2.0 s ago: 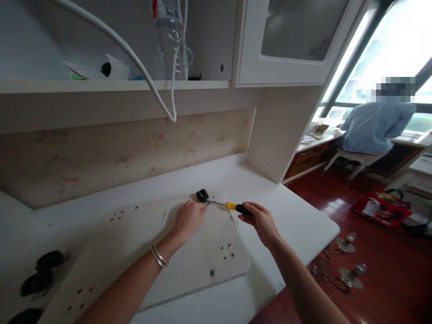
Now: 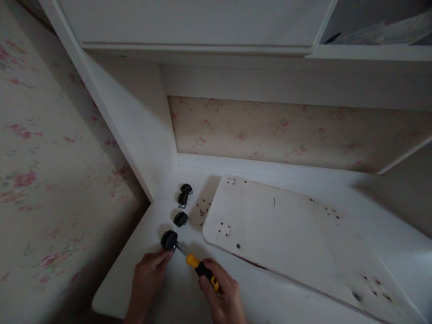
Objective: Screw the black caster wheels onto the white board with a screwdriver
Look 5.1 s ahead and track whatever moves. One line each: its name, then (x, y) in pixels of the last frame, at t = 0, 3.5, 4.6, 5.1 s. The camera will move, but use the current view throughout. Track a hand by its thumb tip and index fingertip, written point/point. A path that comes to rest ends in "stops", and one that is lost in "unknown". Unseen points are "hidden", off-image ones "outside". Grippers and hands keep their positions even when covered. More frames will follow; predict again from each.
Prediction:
yellow and black screwdriver: (195, 264) (236, 264) (226, 228) (218, 234)
black caster wheel: (169, 240) (179, 240) stops
small dark screws: (203, 210) (203, 210) (212, 210) (208, 212)
left hand: (169, 254)/(173, 251) (194, 257)/(190, 280) unknown
right hand: (205, 280)/(202, 266) (240, 283)/(235, 259) (231, 241)/(228, 232) (223, 253)/(218, 239)

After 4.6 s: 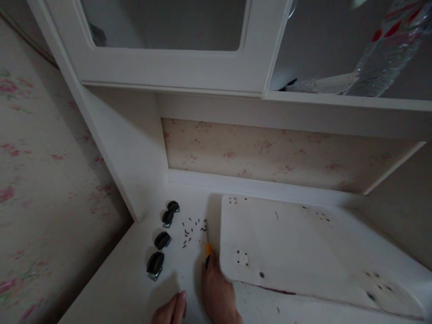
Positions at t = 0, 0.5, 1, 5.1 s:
yellow and black screwdriver: (209, 252) (200, 259) (200, 268) (304, 238)
white board with screw holes: (300, 248) (300, 248) (300, 248) (243, 207)
right hand: (212, 268)/(210, 256) (203, 282)/(200, 264) (203, 282)/(201, 267) (299, 249)/(302, 240)

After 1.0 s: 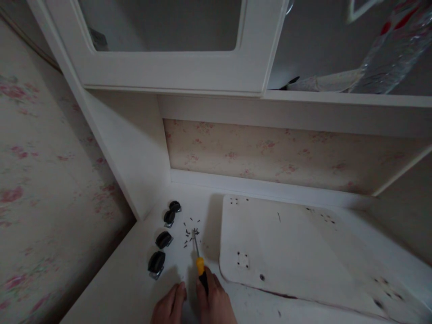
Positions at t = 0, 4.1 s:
yellow and black screwdriver: (200, 267) (306, 240)
white board with screw holes: (304, 251) (244, 207)
left hand: (187, 283)/(189, 289) (197, 201)/(195, 206)
right hand: (203, 281)/(202, 266) (301, 251)/(305, 242)

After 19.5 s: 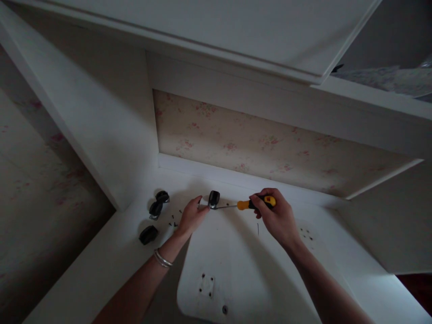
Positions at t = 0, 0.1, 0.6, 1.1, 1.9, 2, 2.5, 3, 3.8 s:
yellow and black screwdriver: (246, 205) (246, 204) (238, 194) (234, 191) (228, 190) (227, 189) (227, 187) (228, 183) (229, 188)
left hand: (208, 206)/(203, 196) (208, 206)/(204, 196) (207, 206)/(203, 196) (208, 206)/(203, 196) (208, 206)/(205, 196) (208, 206)/(205, 197) (215, 198)/(215, 187) (229, 192)/(229, 188) (229, 196)/(228, 183)
right hand: (253, 195)/(259, 196) (252, 195)/(258, 196) (239, 183)/(243, 183) (232, 176)/(235, 182) (226, 178)/(222, 168) (224, 179)/(221, 171) (226, 178)/(221, 161) (224, 180)/(220, 169) (226, 180)/(225, 169)

